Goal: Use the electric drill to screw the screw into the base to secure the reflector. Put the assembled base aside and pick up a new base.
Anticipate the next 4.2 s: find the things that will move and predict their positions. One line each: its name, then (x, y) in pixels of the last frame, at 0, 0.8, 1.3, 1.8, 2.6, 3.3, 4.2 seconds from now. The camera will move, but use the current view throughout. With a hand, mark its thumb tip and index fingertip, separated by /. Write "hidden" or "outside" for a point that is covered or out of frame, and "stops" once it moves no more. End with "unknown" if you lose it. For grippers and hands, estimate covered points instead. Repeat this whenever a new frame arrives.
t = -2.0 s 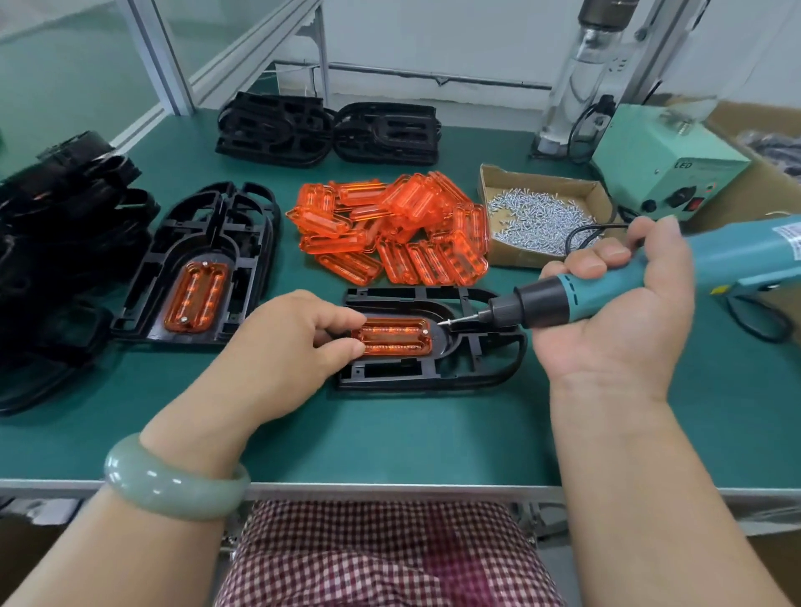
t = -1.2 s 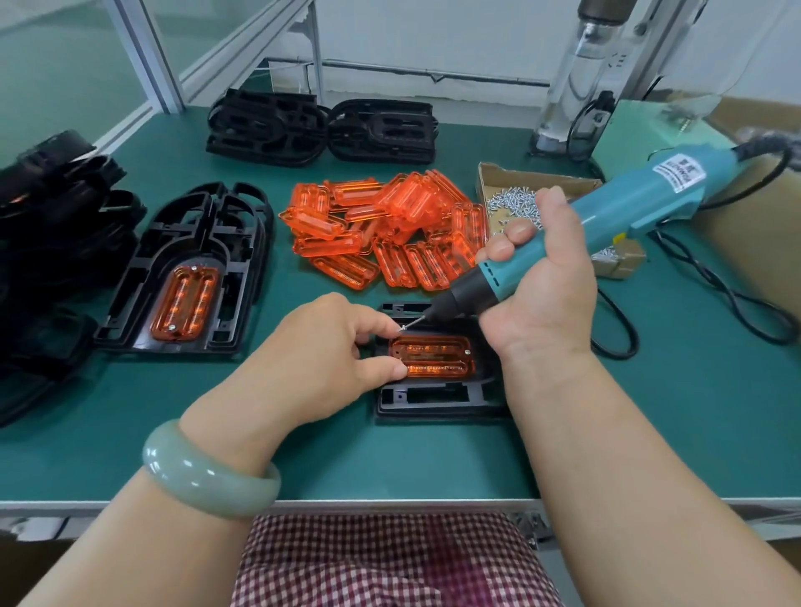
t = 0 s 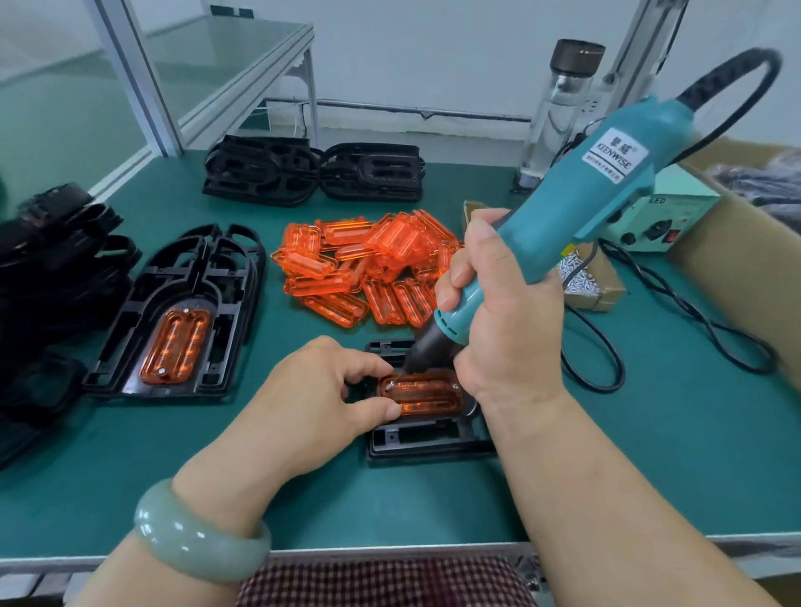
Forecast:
teal electric screwdriver: (551, 225) (470, 189) (471, 193) (461, 195) (496, 209) (628, 256) (620, 286)
black plastic base with orange reflector: (448, 400) (447, 400) (447, 399) (444, 397) (443, 400) (454, 400) (341, 306)
left hand: (400, 406)/(402, 367) (404, 404)/(409, 378) (405, 404)/(418, 385) (406, 403)/(411, 394) (403, 402)/(399, 365) (416, 367)/(413, 333) (393, 311)/(347, 223)
right hand: (464, 225)/(472, 230) (383, 234)/(387, 217) (386, 238)/(389, 220) (375, 250)/(388, 239) (403, 236)/(408, 221) (666, 210)/(616, 219) (676, 250)/(625, 245)

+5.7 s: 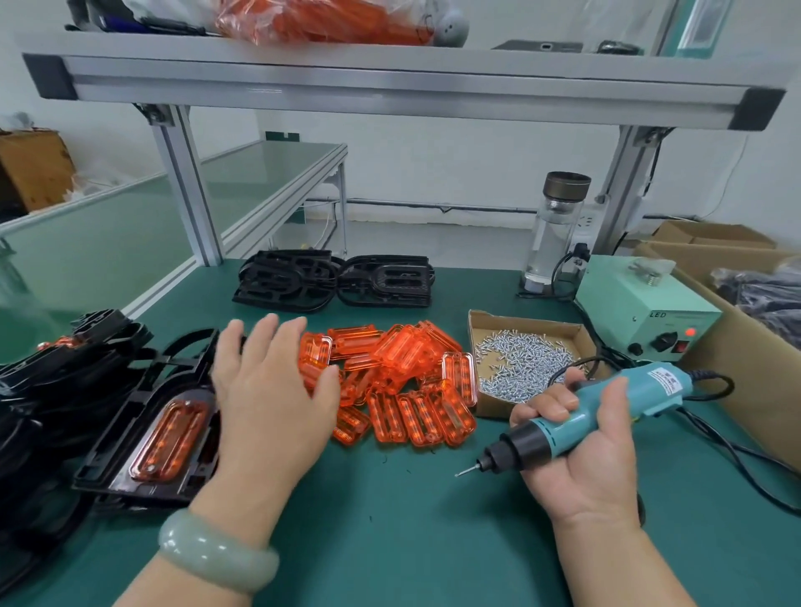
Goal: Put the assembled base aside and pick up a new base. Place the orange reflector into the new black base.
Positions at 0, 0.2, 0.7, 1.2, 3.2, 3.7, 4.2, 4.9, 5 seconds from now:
teal electric screwdriver: (582, 415) (581, 414) (568, 390) (569, 396) (623, 415) (620, 417) stops
black plastic base: (386, 274) (386, 274) (386, 274) (392, 287) (426, 505) (445, 499) (424, 502) stops
orange reflector: hidden hidden hidden hidden hidden hidden (436, 408) (436, 362) (443, 366)
left hand: (328, 365)/(295, 317) (382, 321)/(372, 288) (382, 303)/(386, 293) (391, 308)/(394, 308) unknown
right hand: (619, 372)/(576, 374) (610, 372)/(573, 373) (612, 367)/(561, 355) (590, 351)/(555, 358) (671, 375)/(619, 371) (662, 377)/(619, 375) (656, 375)/(614, 372) stops

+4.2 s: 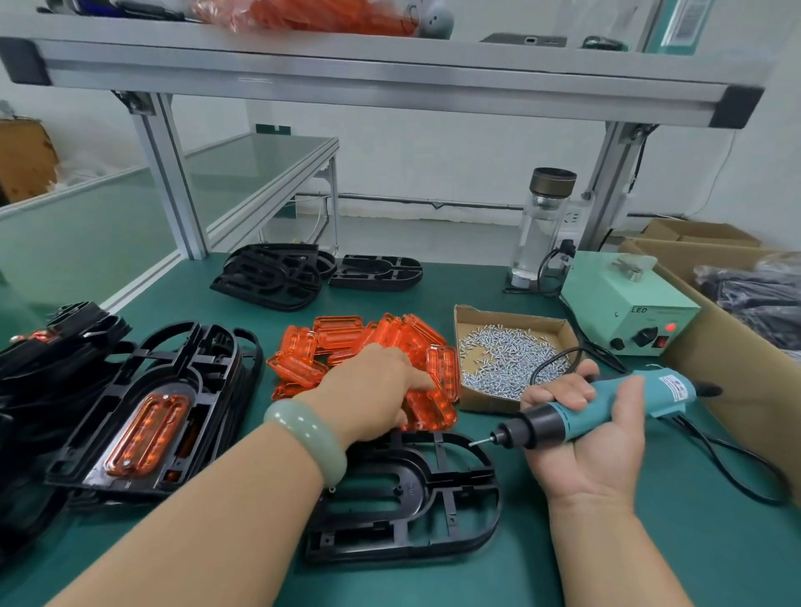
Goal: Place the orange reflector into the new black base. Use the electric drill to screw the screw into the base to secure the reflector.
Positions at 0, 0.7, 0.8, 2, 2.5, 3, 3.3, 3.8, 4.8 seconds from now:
black plastic base: (403, 496) (403, 496) (403, 496) (403, 496) (403, 496) (406, 497) (414, 506) (420, 488) (433, 486)
orange reflector: (419, 403) (419, 356) (425, 359) (366, 462) (374, 492) (374, 497) (381, 505) (392, 483) (404, 482)
left hand: (404, 406)/(436, 376) (416, 364)/(408, 352) (426, 374)/(420, 364) (373, 427)/(372, 433) (388, 450)/(386, 462) (375, 463)/(384, 454) (380, 480)/(393, 467) (384, 460)/(394, 452) (480, 377)/(510, 348)

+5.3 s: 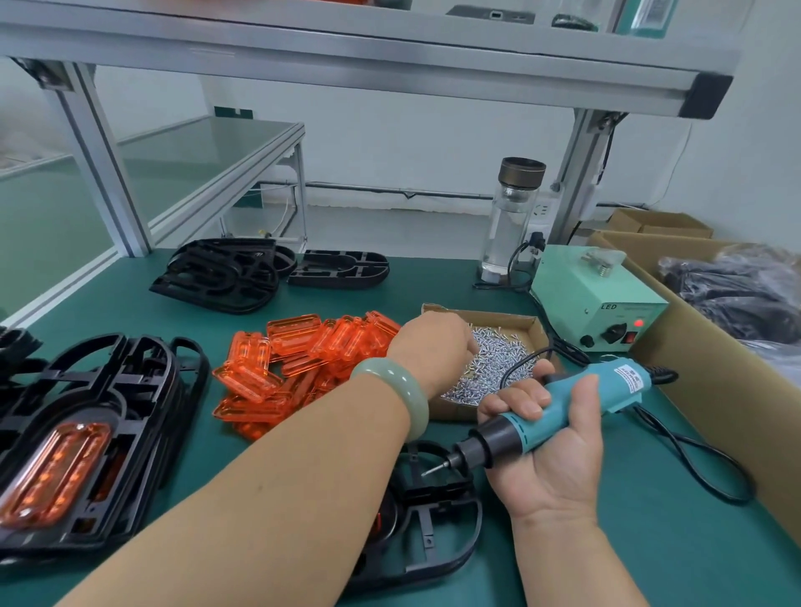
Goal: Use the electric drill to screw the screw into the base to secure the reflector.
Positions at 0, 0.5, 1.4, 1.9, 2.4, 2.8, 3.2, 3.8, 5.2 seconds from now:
left hand: (463, 347)/(480, 357) (468, 335)/(483, 332) (405, 334)/(405, 321) unknown

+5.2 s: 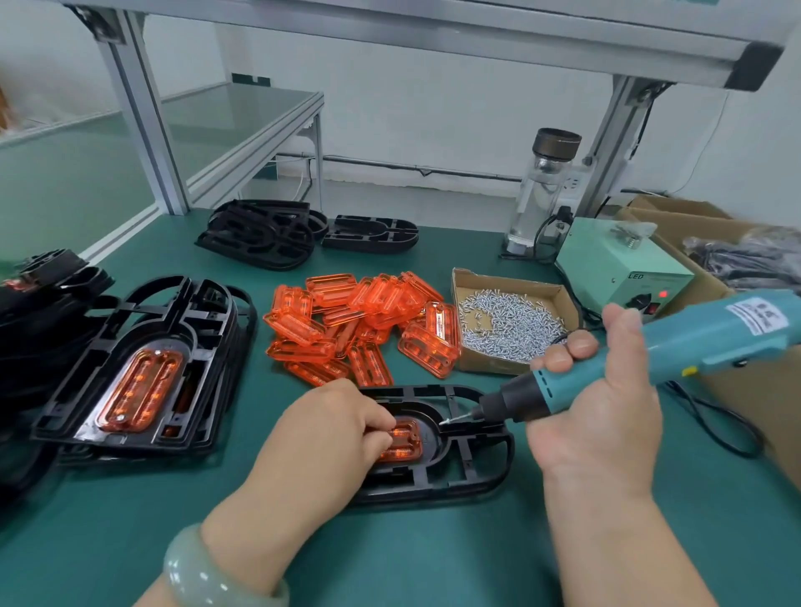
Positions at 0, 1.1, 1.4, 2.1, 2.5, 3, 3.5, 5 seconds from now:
teal electric screwdriver: hidden (557, 306) (540, 288) (506, 281) (513, 280) (514, 276) (503, 277) (577, 338)

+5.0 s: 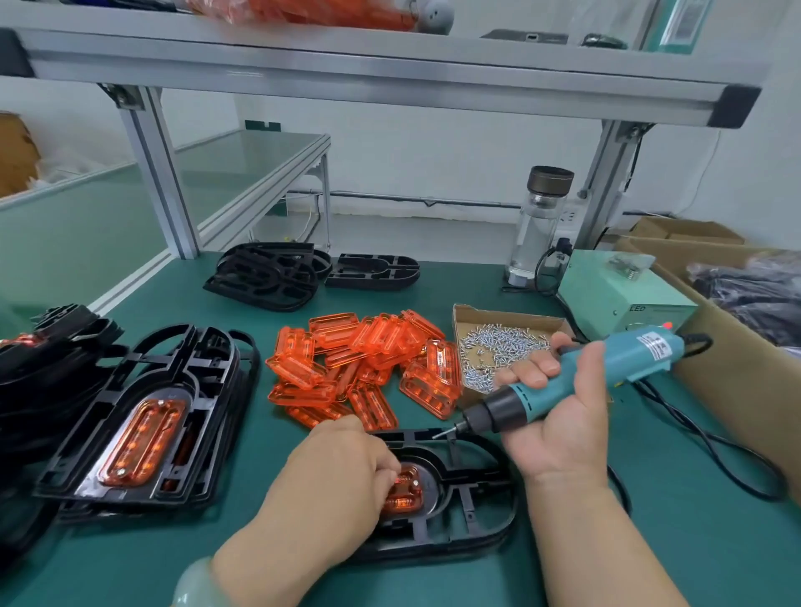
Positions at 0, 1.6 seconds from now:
black plastic base: (422, 493) (443, 494)
orange reflector: (398, 491) (410, 505)
left hand: (398, 454)/(399, 481) (509, 331)/(520, 332)

